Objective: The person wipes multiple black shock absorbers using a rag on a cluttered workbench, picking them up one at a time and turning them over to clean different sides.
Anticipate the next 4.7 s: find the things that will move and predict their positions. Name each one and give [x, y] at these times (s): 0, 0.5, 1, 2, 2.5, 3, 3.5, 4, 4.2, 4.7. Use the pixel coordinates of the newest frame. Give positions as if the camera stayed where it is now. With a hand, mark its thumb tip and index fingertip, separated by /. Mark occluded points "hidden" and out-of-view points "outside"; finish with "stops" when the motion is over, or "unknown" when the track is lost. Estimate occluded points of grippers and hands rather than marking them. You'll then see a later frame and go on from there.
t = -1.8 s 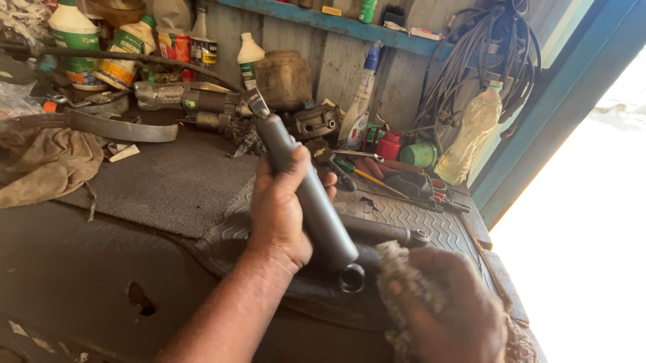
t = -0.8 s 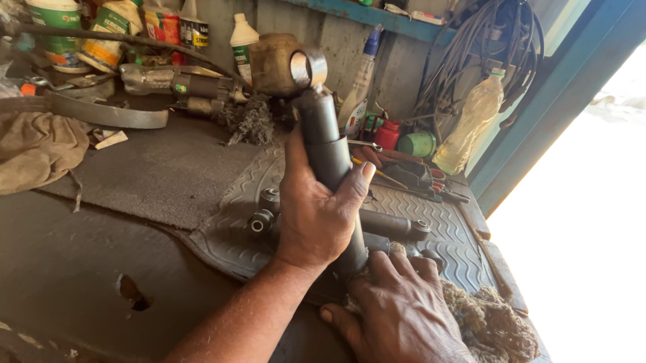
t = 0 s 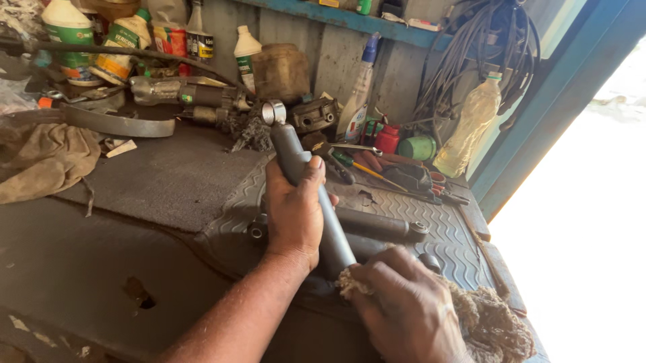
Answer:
slim black shock absorber with open ring ends: [320, 202] [322, 208] [321, 208] [336, 212] [336, 213] [320, 204] [314, 203] [312, 212] [314, 213] [307, 223]
dirty frayed beige rag: [355, 284] [352, 292] [354, 291] [446, 299] [377, 286] [412, 258] [353, 290] [350, 285] [354, 292] [385, 271]
left hand: [317, 159]/[302, 153] [318, 162]/[304, 157] [318, 162]/[305, 158] [347, 174]/[319, 159] [352, 182]/[328, 155] [323, 156]/[317, 149] [296, 149]/[309, 152] [290, 148]/[300, 158] [288, 149]/[301, 157] [257, 143]/[300, 154]
right hand: [353, 295]/[356, 272] [363, 289]/[373, 275] [373, 325]/[355, 281] [358, 318]/[334, 265] [368, 317]/[367, 310] [431, 260]/[446, 222] [375, 309]/[345, 285] [369, 313]/[348, 304] [375, 314]/[354, 302] [407, 275]/[393, 258]

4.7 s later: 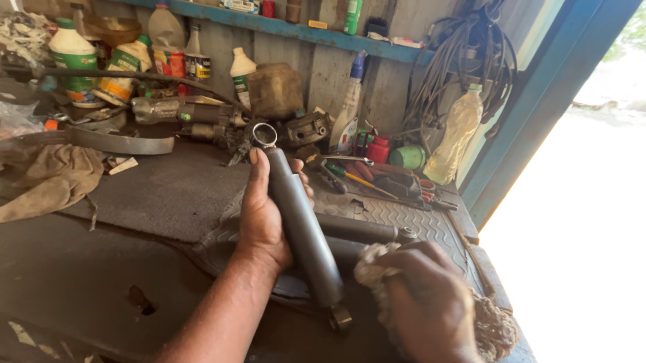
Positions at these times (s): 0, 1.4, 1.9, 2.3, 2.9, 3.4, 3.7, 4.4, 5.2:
slim black shock absorber with open ring ends: [301, 227] [294, 219] [324, 205] [324, 198] [323, 206] [307, 203] [397, 148] [356, 196] [349, 193]
thick black shock absorber: [344, 253] [344, 253] [344, 253] [344, 253] [344, 253] [344, 253] [344, 253] [344, 253] [358, 245]
dirty frayed beige rag: [376, 270] [345, 288] [370, 267] [365, 268] [372, 274] [423, 294] [409, 285] [427, 291] [451, 242]
left hand: [252, 151]/[293, 161] [233, 160]/[263, 159] [299, 149]/[309, 161] [293, 148]/[315, 165] [280, 150]/[320, 166] [280, 130]/[323, 151] [422, 173]/[403, 158] [359, 214]/[349, 193] [280, 259]/[282, 215]
right hand: [397, 273]/[383, 258] [344, 311]/[347, 270] [382, 288]/[370, 261] [371, 281]/[372, 254] [364, 275]/[368, 263] [356, 282]/[359, 268] [336, 304]/[345, 297] [334, 301]/[340, 291] [448, 241]/[459, 226]

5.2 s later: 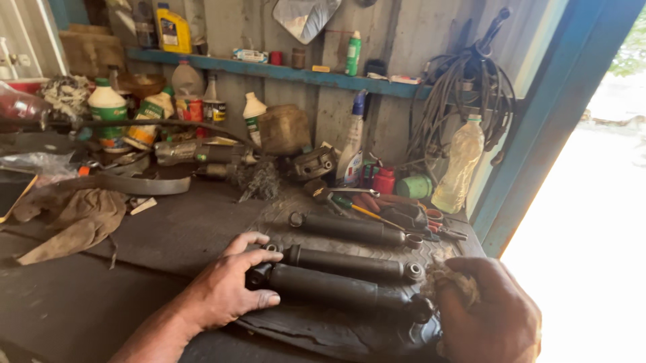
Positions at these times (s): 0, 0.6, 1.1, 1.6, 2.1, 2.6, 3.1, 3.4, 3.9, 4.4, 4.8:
thick black shock absorber: [338, 290] [359, 314] [388, 307] [329, 311] [396, 310] [346, 312] [313, 299] [348, 302] [343, 307] [357, 302] [354, 303]
dirty frayed beige rag: [447, 284] [416, 292] [358, 308] [392, 325] [390, 318] [409, 330] [334, 284] [338, 312] [275, 293] [282, 297] [275, 323]
left hand: [278, 302]/[282, 257] [302, 339]/[302, 289] [291, 331]/[298, 306] [290, 349]/[298, 297] [297, 344]/[295, 304] [306, 326]/[302, 294] [276, 259]/[293, 279] [269, 250]/[286, 275] [274, 254]/[298, 279] [275, 256]/[302, 266] [280, 256]/[283, 251]
right hand: [443, 283]/[454, 267] [408, 292]/[414, 275] [287, 303]/[291, 265] [380, 293]/[390, 306] [307, 310]/[310, 289] [424, 330]/[408, 299] [342, 287]/[350, 262] [271, 332]/[251, 279] [274, 346]/[256, 304] [279, 320]/[274, 285] [281, 354]/[265, 305]

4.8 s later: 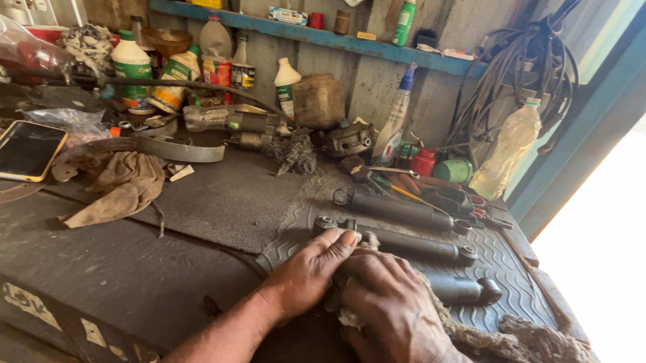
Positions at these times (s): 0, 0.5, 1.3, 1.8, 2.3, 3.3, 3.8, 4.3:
thick black shock absorber: [438, 288] [442, 290] [404, 293] [415, 304] [429, 311] [425, 287] [403, 296] [396, 296]
dirty frayed beige rag: [348, 302] [357, 297] [438, 314] [461, 316] [499, 346] [508, 345] [478, 313] [473, 318]
left hand: [349, 234]/[338, 228] [357, 257]/[345, 210] [362, 313]/[349, 213] [371, 334]/[368, 240] [365, 329]/[368, 231] [363, 299]/[373, 236] [365, 253]/[356, 238] [338, 290]/[341, 288]
right hand: [353, 332]/[339, 283] [351, 295]/[349, 267] [440, 274]/[435, 265] [448, 291]/[438, 255] [486, 318]/[475, 290] [498, 318]/[491, 299] [477, 336]/[468, 295] [482, 340]/[478, 299]

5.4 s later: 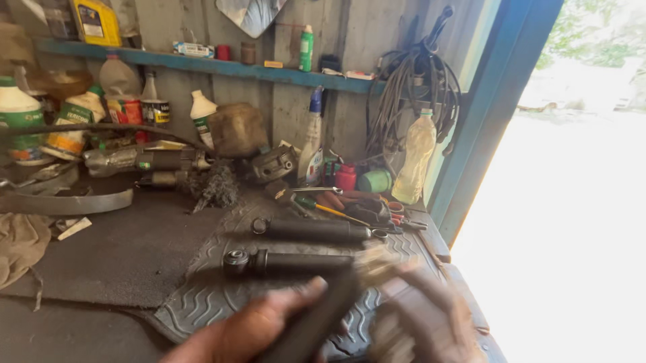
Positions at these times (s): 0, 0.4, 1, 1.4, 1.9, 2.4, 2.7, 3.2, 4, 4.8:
thick black shock absorber: [318, 321] [315, 334] [344, 328] [308, 313] [307, 313] [309, 319] [300, 319] [306, 325] [303, 321] [301, 323]
dirty frayed beige rag: [389, 297] [348, 281] [413, 308] [349, 310] [352, 314] [354, 314] [349, 314] [356, 315] [348, 304] [347, 305]
left hand: [299, 290]/[323, 318] [328, 295]/[342, 328] outside/[332, 331] [308, 345]/[313, 305] [289, 344]/[303, 289] [298, 349]/[305, 293] [313, 344]/[292, 298] [316, 353]/[294, 309] [308, 351]/[288, 302] [313, 350]/[287, 310]
right hand: [385, 318]/[388, 279] [352, 296]/[344, 267] [420, 259]/[407, 259] [377, 310]/[352, 269] [371, 316]/[342, 275] [367, 305]/[343, 282] [363, 311]/[343, 290] [361, 303]/[354, 291] [358, 305]/[354, 282] [356, 304]/[353, 284]

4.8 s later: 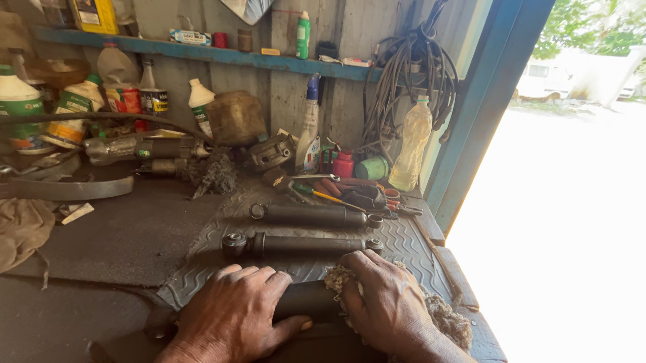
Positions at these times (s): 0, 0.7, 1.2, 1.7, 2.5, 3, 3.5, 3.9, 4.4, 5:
thick black shock absorber: [295, 302] [294, 298] [295, 299] [294, 300] [306, 298] [304, 298] [308, 297] [306, 297] [301, 305] [292, 297]
dirty frayed beige rag: [339, 284] [339, 284] [340, 285] [342, 284] [347, 274] [347, 284] [349, 277] [349, 277] [350, 274] [440, 306]
left hand: [306, 327]/[281, 290] [306, 321]/[280, 287] [303, 323]/[275, 292] [308, 326]/[278, 289] [317, 326]/[292, 287] [315, 323]/[301, 290] [308, 323]/[315, 276] [315, 314]/[299, 278] [309, 330]/[300, 280] [307, 322]/[296, 274]
right hand: [348, 283]/[345, 264] [347, 279]/[346, 262] [348, 281]/[347, 265] [350, 283]/[346, 264] [360, 264]/[361, 257] [361, 287]/[353, 266] [354, 278]/[353, 269] [349, 280]/[353, 270] [353, 275]/[356, 262] [427, 232]/[439, 222]

